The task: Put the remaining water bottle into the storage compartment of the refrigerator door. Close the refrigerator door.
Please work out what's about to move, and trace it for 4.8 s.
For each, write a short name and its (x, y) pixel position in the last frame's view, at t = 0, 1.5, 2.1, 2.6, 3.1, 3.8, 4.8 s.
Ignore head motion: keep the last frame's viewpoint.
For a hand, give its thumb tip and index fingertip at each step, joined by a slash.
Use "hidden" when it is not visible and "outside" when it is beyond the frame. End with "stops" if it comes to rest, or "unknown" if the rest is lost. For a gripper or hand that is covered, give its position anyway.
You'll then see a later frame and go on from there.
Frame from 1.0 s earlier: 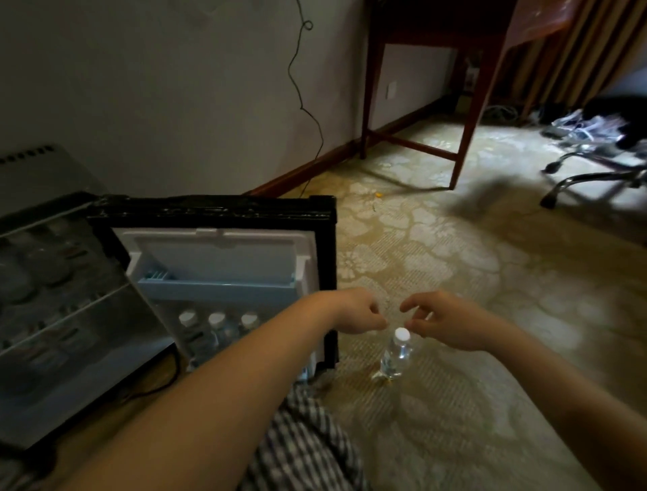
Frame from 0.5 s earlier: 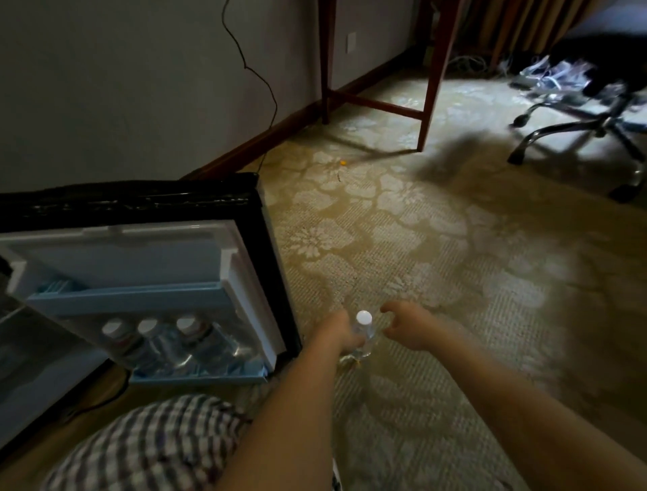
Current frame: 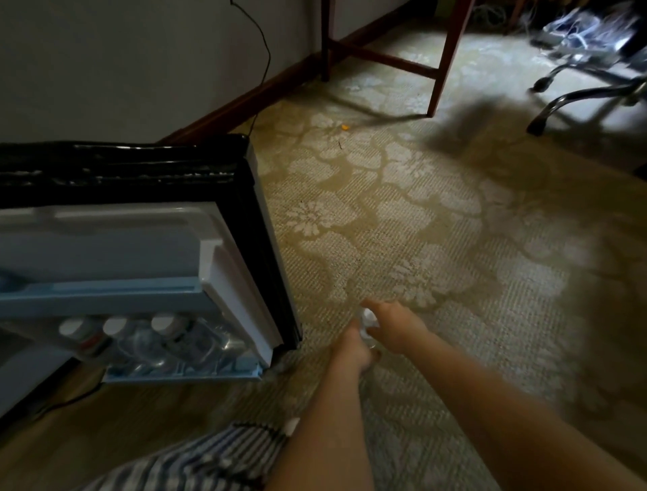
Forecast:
clear water bottle with white cap: (369, 332) (182, 327) (191, 355) (219, 358) (212, 336) stops
left hand: (381, 356)/(374, 326) (231, 340)/(224, 244) (190, 365)/(187, 361) (206, 371)/(213, 362) (116, 365)/(119, 383) outside outside
right hand: (368, 325)/(360, 298) (93, 281)/(160, 252) (156, 339)/(191, 311) (195, 352)/(214, 333) (158, 356)/(170, 338) outside outside/(16, 180)

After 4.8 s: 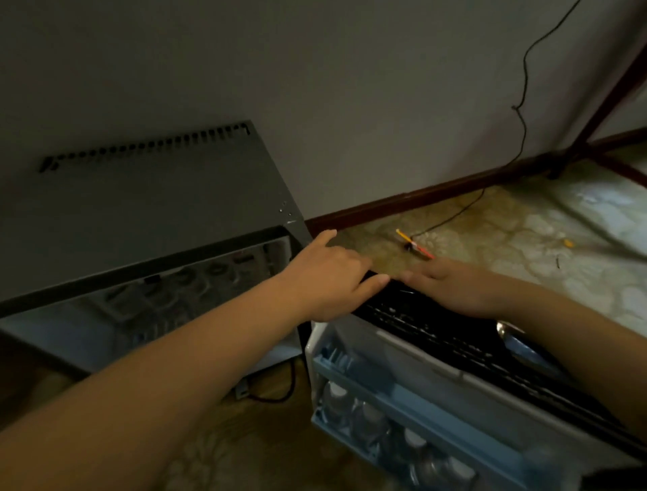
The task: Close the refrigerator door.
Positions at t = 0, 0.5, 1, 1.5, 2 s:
black mini refrigerator door: (455, 390) (431, 440) (271, 443) (212, 332) (208, 319)
left hand: (385, 273)/(369, 273) (378, 287)/(369, 275) (191, 357)/(203, 332) outside (17, 353)/outside
right hand: (399, 272)/(403, 299) (383, 312)/(361, 312) (278, 344)/(287, 331) (210, 304)/(246, 303) (202, 273)/(250, 303)

